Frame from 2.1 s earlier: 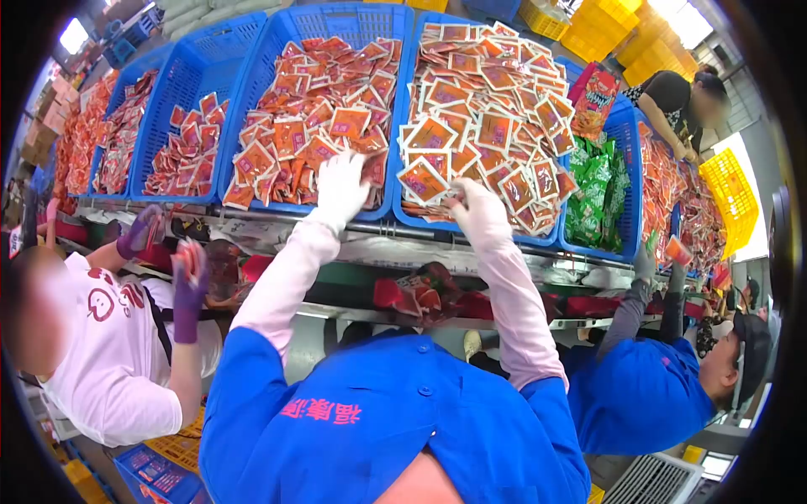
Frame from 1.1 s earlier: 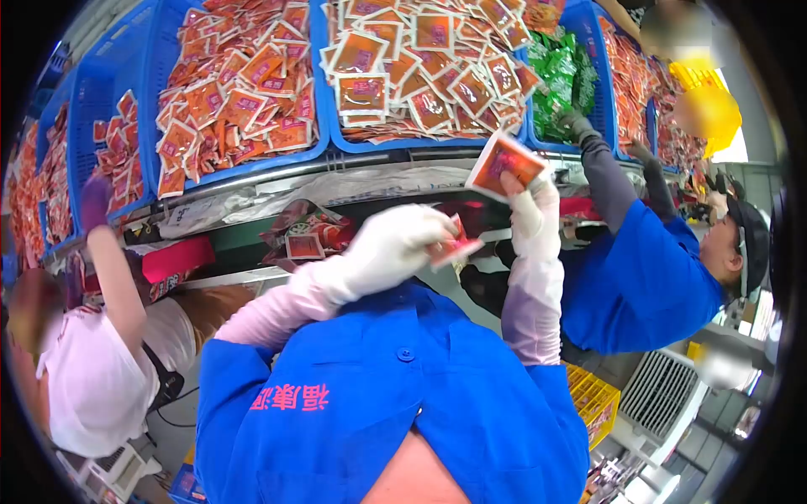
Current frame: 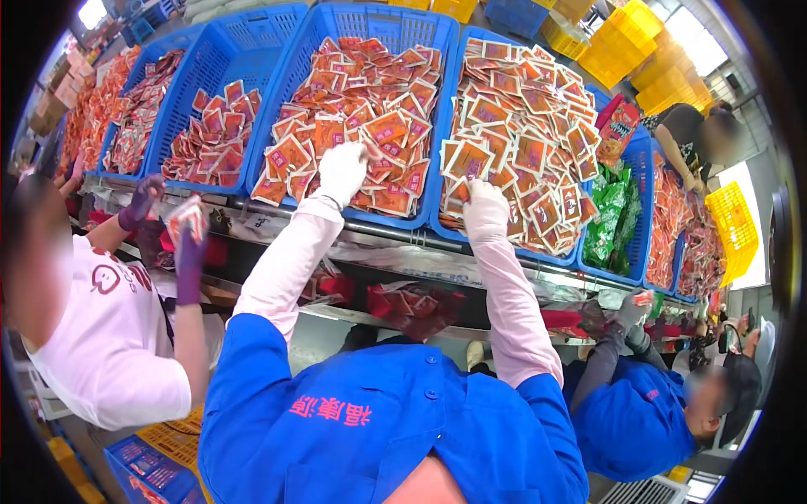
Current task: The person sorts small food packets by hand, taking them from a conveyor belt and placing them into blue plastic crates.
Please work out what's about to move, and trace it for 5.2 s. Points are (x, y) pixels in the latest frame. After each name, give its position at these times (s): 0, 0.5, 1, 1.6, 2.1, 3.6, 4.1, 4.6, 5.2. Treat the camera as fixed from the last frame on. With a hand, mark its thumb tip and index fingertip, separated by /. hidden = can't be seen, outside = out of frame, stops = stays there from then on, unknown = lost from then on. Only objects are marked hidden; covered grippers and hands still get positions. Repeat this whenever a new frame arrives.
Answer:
white-edged orange packet: (468, 163) (539, 285) hidden hidden hidden hidden hidden hidden hidden
white-edged orange packet: hidden (459, 183) (459, 183) (461, 160) (443, 189) hidden hidden hidden hidden
white-edged orange packet: hidden hidden hidden hidden hidden (458, 165) (541, 267) hidden hidden
small orange packet: hidden hidden hidden hidden hidden hidden hidden (417, 152) (398, 135)
red foil snack bag: (414, 307) (477, 313) (517, 316) hidden hidden hidden hidden hidden hidden
red foil snack bag: hidden hidden hidden hidden hidden (458, 306) (492, 312) (519, 316) hidden
left hand: (365, 154)/(365, 153) (511, 318)/(529, 301) (510, 342)/(506, 340) (387, 166)/(381, 157) (449, 229)/(453, 215) (386, 146)/(384, 138) (509, 302)/(526, 280) (510, 357)/(506, 356) (405, 160)/(402, 147)
right hand: (467, 199)/(471, 184) (535, 293)/(531, 285) (513, 320)/(518, 319) (457, 208)/(454, 175) (441, 216)/(442, 188) (463, 180)/(465, 175) (541, 273)/(543, 257) (491, 317)/(492, 311) (475, 191)/(477, 169)

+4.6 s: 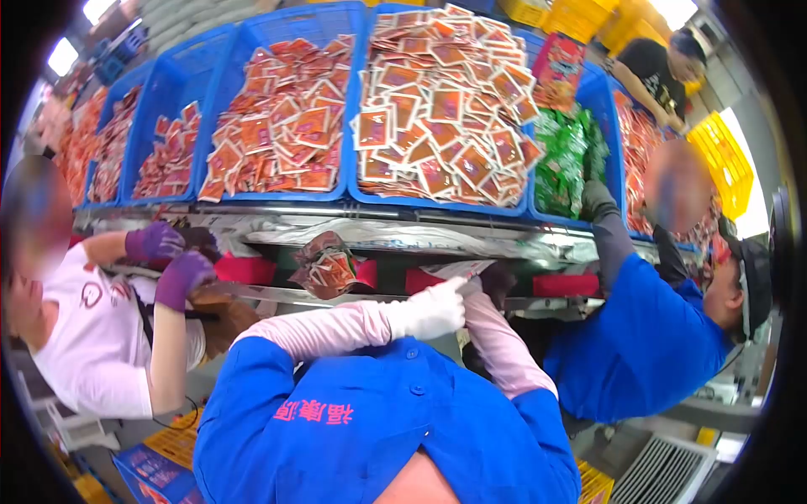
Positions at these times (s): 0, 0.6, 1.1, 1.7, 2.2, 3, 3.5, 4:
white-edged orange packet: (373, 129) (365, 124) (371, 122) (562, 282) hidden hidden hidden hidden
small orange packet: (310, 125) (300, 116) (325, 119) (567, 292) hidden hidden hidden hidden
white-edged orange packet: hidden hidden hidden hidden hidden (367, 120) (380, 104) (512, 244)
small orange packet: hidden hidden hidden hidden hidden (309, 108) (311, 98) (492, 252)
red foil snack bag: (328, 266) (328, 266) (328, 266) (448, 272) (508, 275) (374, 256) hidden hidden
left hand: (449, 319)/(445, 319) (314, 138)/(310, 126) (318, 130)/(320, 126) (523, 312)/(541, 296) (469, 318)/(468, 318) (318, 144)/(318, 133) (309, 105)/(312, 107) (475, 265)/(488, 242)
right hand: (448, 285)/(451, 279) (372, 148)/(371, 127) (368, 120)/(358, 119) (559, 298)/(573, 282) (482, 271)/(484, 276) (378, 201)/(373, 199) (385, 112)/(389, 107) (497, 254)/(497, 242)

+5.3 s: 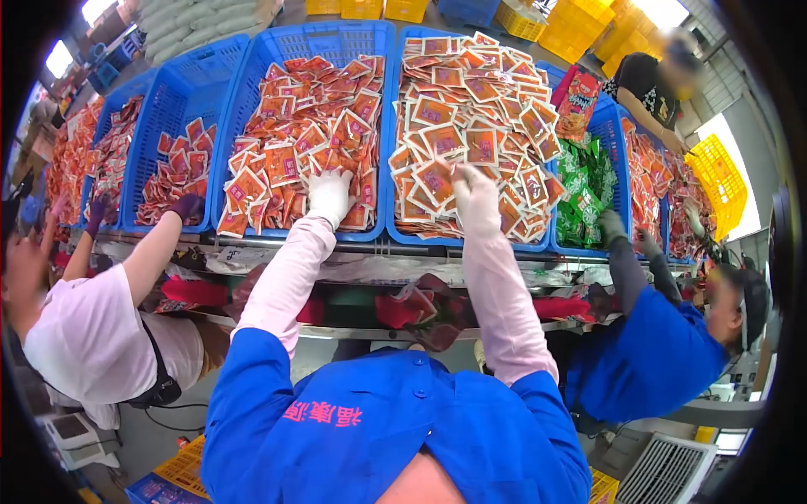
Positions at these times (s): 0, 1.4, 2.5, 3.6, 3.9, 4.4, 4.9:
white-edged orange packet: hidden (434, 212) (427, 260) hidden hidden hidden hidden
white-edged orange packet: hidden hidden hidden (429, 198) (426, 188) (449, 206) (531, 320)
small orange packet: hidden hidden hidden hidden (311, 144) (342, 148) (505, 308)
red foil snack bag: (422, 310) (531, 306) hidden hidden hidden hidden hidden
left hand: (350, 188)/(345, 185) (491, 341)/(493, 336) (414, 283)/(420, 270) (381, 218)/(380, 210) (336, 173)/(330, 163) (330, 152)/(328, 147) (511, 311)/(511, 308)
right hand: (451, 173)/(451, 166) (506, 311)/(505, 311) (432, 280)/(429, 256) (469, 282)/(476, 280) (421, 208)/(425, 184) (446, 209)/(448, 210) (507, 324)/(512, 302)

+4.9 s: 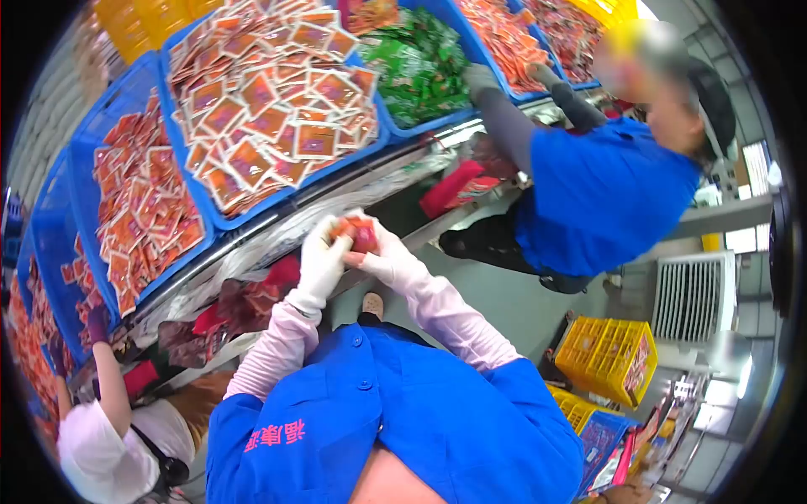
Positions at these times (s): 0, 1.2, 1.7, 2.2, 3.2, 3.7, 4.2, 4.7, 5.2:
white-edged orange packet: hidden (225, 169) (240, 152) (449, 184) hidden hidden hidden hidden hidden
small orange packet: hidden hidden (138, 204) (408, 209) hidden hidden hidden hidden hidden
white-edged orange packet: hidden hidden hidden hidden (290, 142) (297, 149) (497, 175) hidden hidden
small orange packet: hidden hidden hidden hidden (155, 204) (180, 176) (477, 168) hidden hidden
red foil snack bag: hidden hidden hidden hidden (315, 255) (386, 210) (451, 173) (362, 235) hidden
left hand: (352, 232)/(354, 229) (211, 244)/(207, 239) (139, 202)/(143, 203) (404, 233)/(403, 206) (160, 207)/(150, 196) (177, 192)/(181, 184) (457, 217)/(464, 194) (358, 286)/(354, 287) (168, 229)/(166, 227)
right hand: (348, 250)/(346, 223) (302, 223)/(306, 225) (248, 156)/(251, 146) (447, 186)/(454, 172) (305, 164)/(306, 151) (300, 142)/(295, 140) (484, 176)/(492, 164) (347, 248)/(341, 245) (281, 153)/(291, 135)

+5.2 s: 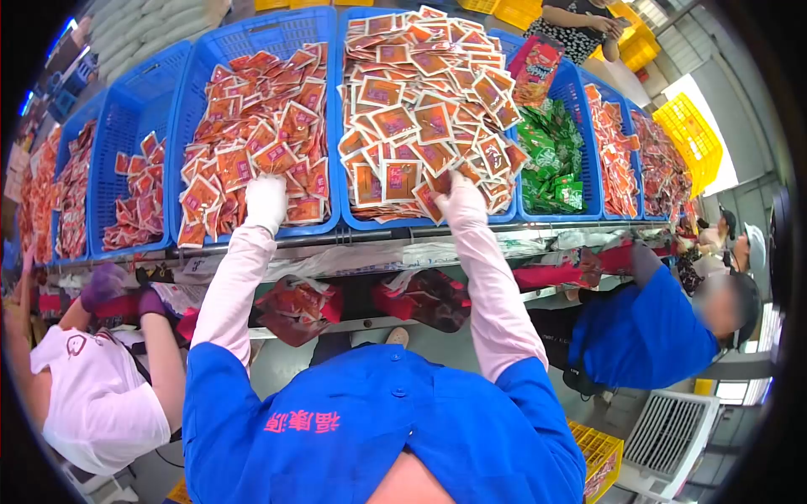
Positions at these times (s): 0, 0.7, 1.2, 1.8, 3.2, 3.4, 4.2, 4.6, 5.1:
white-edged orange packet: (441, 184) (544, 281) hidden hidden hidden hidden hidden hidden hidden
white-edged orange packet: hidden hidden hidden hidden hidden hidden (399, 186) (454, 205) (540, 287)
small orange packet: hidden hidden hidden hidden hidden hidden (289, 115) (295, 122) (536, 293)
red foil snack bag: (426, 299) (484, 288) (512, 282) hidden hidden hidden hidden hidden hidden
red foil snack bag: hidden hidden hidden (441, 291) (517, 281) (470, 286) hidden hidden hidden
red foil snack bag: hidden hidden hidden hidden hidden hidden (400, 294) (445, 286) (495, 277)
left hand: (281, 191)/(279, 188) (522, 307)/(536, 287) (511, 318)/(507, 317) (282, 194)/(278, 190) (497, 323)/(492, 322) (451, 328)/(450, 327) (294, 135)/(288, 116) (307, 127)/(306, 125) (525, 301)/(540, 281)
right hand: (437, 187)/(450, 176) (544, 289)/(547, 276) (508, 301)/(509, 298) (426, 214)/(443, 184) (490, 294)/(492, 292) (460, 309)/(462, 303) (403, 186)/(413, 177) (454, 205)/(456, 201) (535, 284)/(542, 267)

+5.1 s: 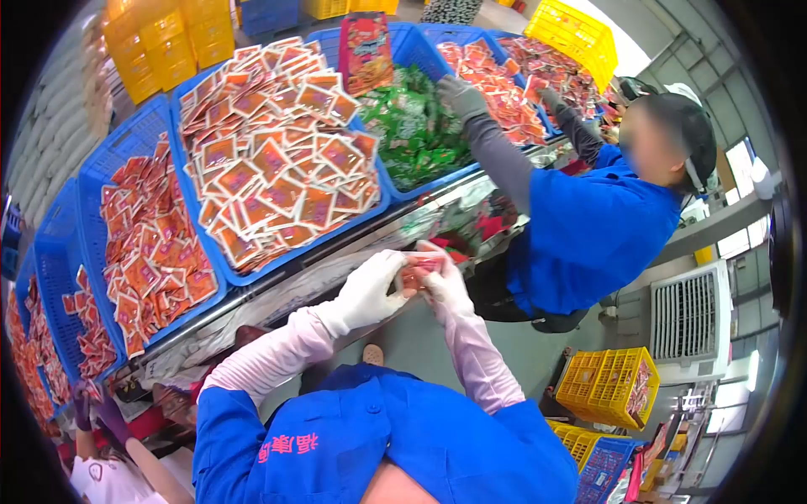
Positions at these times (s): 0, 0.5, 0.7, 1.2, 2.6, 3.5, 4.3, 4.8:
white-edged orange packet: hidden hidden hidden hidden hidden (311, 214) (483, 229) hidden
red foil snack bag: (388, 272) (431, 243) (391, 276) (331, 309) hidden hidden hidden hidden
red foil snack bag: hidden hidden hidden hidden hidden hidden (486, 212) (381, 280)
left hand: (406, 290)/(412, 262) (422, 290)/(419, 286) (395, 329)/(392, 330) (220, 311)/(216, 302) (371, 323)/(371, 322) (195, 271)/(193, 267) (471, 242)/(469, 242) (355, 320)/(354, 317)
right hand: (416, 266)/(423, 243) (421, 274)/(421, 272) (381, 280)/(385, 281) (293, 246)/(291, 239) (367, 301)/(373, 304) (307, 223)/(306, 216) (486, 227)/(483, 219) (387, 283)/(386, 282)

